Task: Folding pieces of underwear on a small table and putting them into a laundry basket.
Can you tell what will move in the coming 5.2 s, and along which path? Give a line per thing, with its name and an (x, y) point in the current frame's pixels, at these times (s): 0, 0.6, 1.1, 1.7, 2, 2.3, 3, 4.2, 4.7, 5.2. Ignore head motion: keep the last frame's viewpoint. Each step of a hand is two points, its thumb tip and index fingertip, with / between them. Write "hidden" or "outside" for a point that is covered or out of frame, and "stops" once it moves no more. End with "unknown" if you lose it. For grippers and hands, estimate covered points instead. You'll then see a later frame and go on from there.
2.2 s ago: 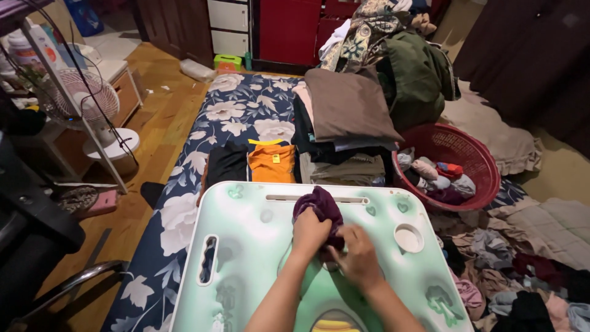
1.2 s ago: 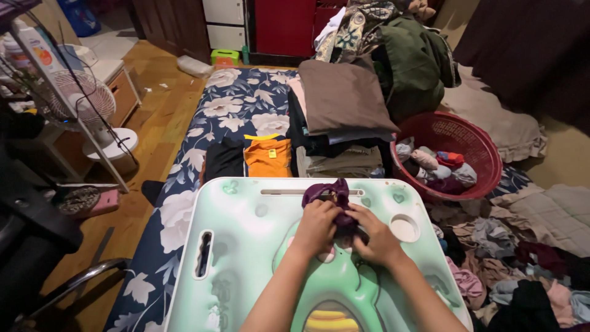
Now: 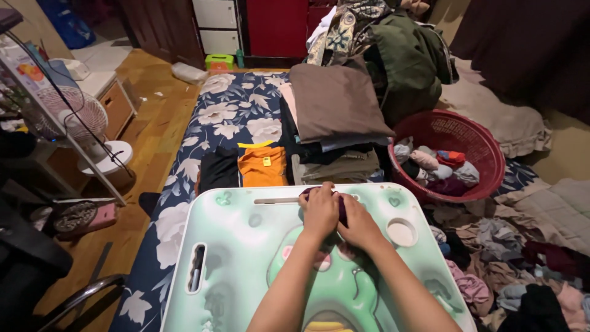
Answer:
dark purple underwear: (334, 203) (317, 206) (321, 232) (318, 233) (325, 225) (327, 219) (334, 225) (339, 215) (336, 215) (351, 205)
left hand: (336, 196)/(332, 188) (333, 215)/(321, 202) (322, 257)/(328, 217) (307, 235)/(313, 216) (314, 225)/(317, 214) (324, 227)/(319, 202) (331, 230)/(330, 216) (345, 220)/(334, 201) (329, 200)/(330, 191) (353, 204)/(346, 183)
right hand: (335, 219)/(340, 194) (326, 231)/(334, 212) (341, 215)/(333, 211) (342, 227)/(347, 237) (369, 225)/(345, 212) (342, 225)/(343, 197) (328, 241)/(338, 208) (331, 234)/(344, 208) (324, 244)/(344, 199) (340, 222)/(356, 192)

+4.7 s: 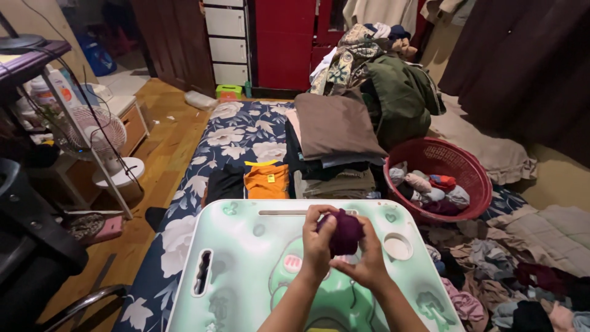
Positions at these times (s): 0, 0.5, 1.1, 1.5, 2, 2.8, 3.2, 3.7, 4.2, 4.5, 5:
dark purple underwear: (342, 232) (355, 225) (414, 214) (435, 206) (446, 206) stops
gray underwear with dark waistband: (491, 259) (491, 259) (491, 259) (491, 259) (491, 259) (492, 267) (534, 236) (427, 189) (307, 220) (314, 219) (302, 229)
left hand: (335, 219)/(336, 211) (358, 224)/(350, 204) (374, 211)/(377, 206) (437, 228)/(439, 223) (477, 260)/(475, 252) (488, 274)/(484, 268) (519, 245)/(500, 217) (376, 203)/(374, 197) (309, 248)/(299, 233) (273, 237)/(273, 236) (317, 259)/(309, 236)
right hand: (330, 261)/(349, 218) (345, 242)/(359, 214) (424, 213)/(419, 204) (452, 204)/(441, 203) (476, 235)/(471, 235) (475, 279)/(479, 275) (564, 226)/(556, 226) (502, 156)/(475, 149) (356, 231)/(352, 216) (362, 231)/(354, 224) (364, 230)/(362, 226)

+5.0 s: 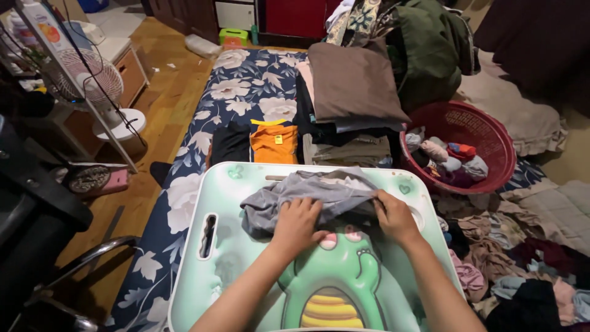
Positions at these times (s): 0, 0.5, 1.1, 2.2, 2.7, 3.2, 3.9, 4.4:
gray underwear with dark waistband: (312, 200) (337, 195) (312, 206) (339, 221) (364, 217) (350, 205) (345, 180) (314, 182)
left hand: (325, 230)/(318, 207) (255, 182)/(264, 171) (212, 145)/(228, 142) (331, 150)/(328, 126) (321, 151)/(311, 142) (293, 143)/(288, 153) (188, 105)/(184, 108) (227, 142)/(224, 113)
right hand: (375, 202)/(373, 197) (415, 187)/(405, 174) (444, 161)/(425, 163) (394, 142)/(390, 155) (410, 143)/(407, 148) (428, 143)/(426, 147) (504, 131)/(494, 129) (450, 144)/(468, 155)

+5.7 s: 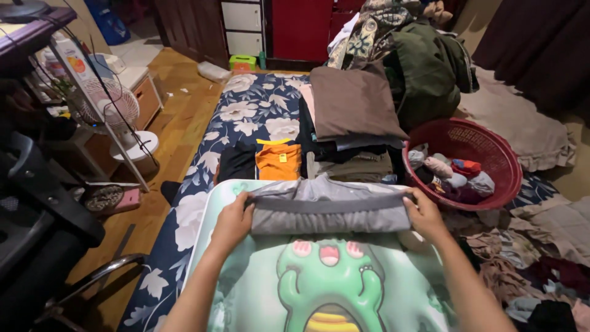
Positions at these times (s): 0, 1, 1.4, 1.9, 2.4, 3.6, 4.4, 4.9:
gray underwear with dark waistband: (329, 208) (310, 208) (330, 209) (322, 210) (335, 216) (332, 212) (343, 205) (347, 208)
left hand: (254, 206)/(252, 199) (326, 227)/(323, 200) (324, 210)/(304, 212) (314, 205)/(324, 205) (313, 217)/(325, 201) (316, 207)/(314, 198) (331, 212)/(329, 201) (338, 205)/(336, 194)
right hand: (401, 200)/(397, 194) (353, 202)/(347, 194) (364, 199)/(347, 184) (374, 222)/(361, 194) (347, 221)/(347, 208) (339, 225)/(341, 216) (351, 208)/(356, 212) (364, 204)/(356, 203)

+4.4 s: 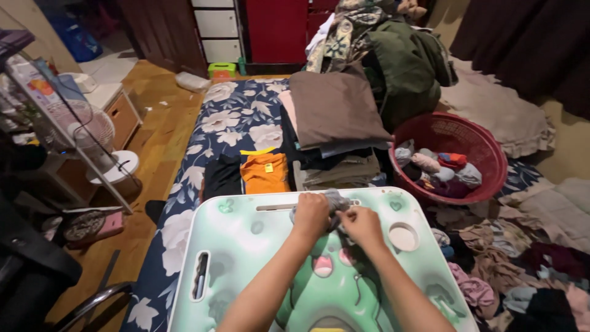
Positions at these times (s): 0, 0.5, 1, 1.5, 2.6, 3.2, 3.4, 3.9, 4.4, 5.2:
gray underwear with dark waistband: (332, 208) (335, 212) (354, 247) (343, 231) (403, 226) (455, 197) (473, 186) (456, 178) stops
beige-pink underwear: hidden hidden hidden hidden hidden hidden hidden (481, 238) (473, 239) (488, 188)
left hand: (320, 216)/(317, 205) (325, 210)/(322, 199) (348, 241)/(358, 241) (320, 223)/(345, 220) (392, 221)/(400, 205) (446, 196)/(443, 188) (463, 193)/(461, 189) (467, 226)/(472, 230) (496, 261)/(494, 250) (465, 223)/(447, 171)
right hand: (340, 212)/(345, 214) (352, 207)/(343, 206) (344, 209)/(343, 216) (360, 218)/(359, 220) (411, 221)/(405, 210) (464, 205)/(464, 197) (477, 192)/(486, 188) (462, 228)/(462, 227) (472, 243)/(482, 238) (512, 160)/(505, 157)

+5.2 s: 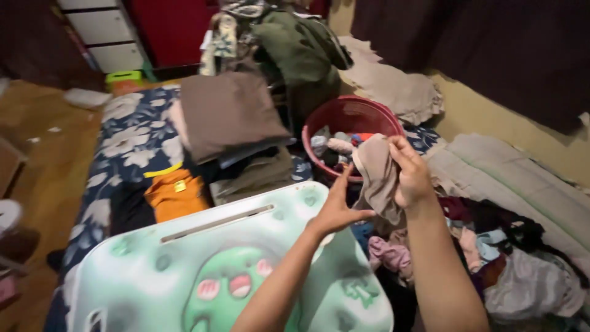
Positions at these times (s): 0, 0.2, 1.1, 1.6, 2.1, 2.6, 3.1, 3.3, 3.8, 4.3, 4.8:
beige-pink underwear: (378, 180) (293, 247) (187, 300) outside (200, 212) (226, 271) (225, 243) (219, 245) (211, 240) (231, 244) (233, 238)
left hand: (370, 213)/(347, 165) (277, 188)/(290, 164) (170, 237)/(175, 248) outside/(6, 318) (127, 213)/(119, 210) (182, 326)/(185, 314) (168, 242)/(165, 243) (212, 254)/(197, 230) (240, 249)/(233, 224) (215, 237)/(238, 222) (231, 252)/(234, 233)
right hand: (395, 146)/(390, 144) (307, 172)/(303, 186) (243, 206)/(250, 214) (332, 186)/(318, 206) (296, 164)/(292, 156) (314, 263)/(296, 241) (278, 205)/(281, 202) (271, 224)/(265, 201) (268, 228)/(259, 203) (252, 227)/(233, 219) (253, 237)/(246, 209)

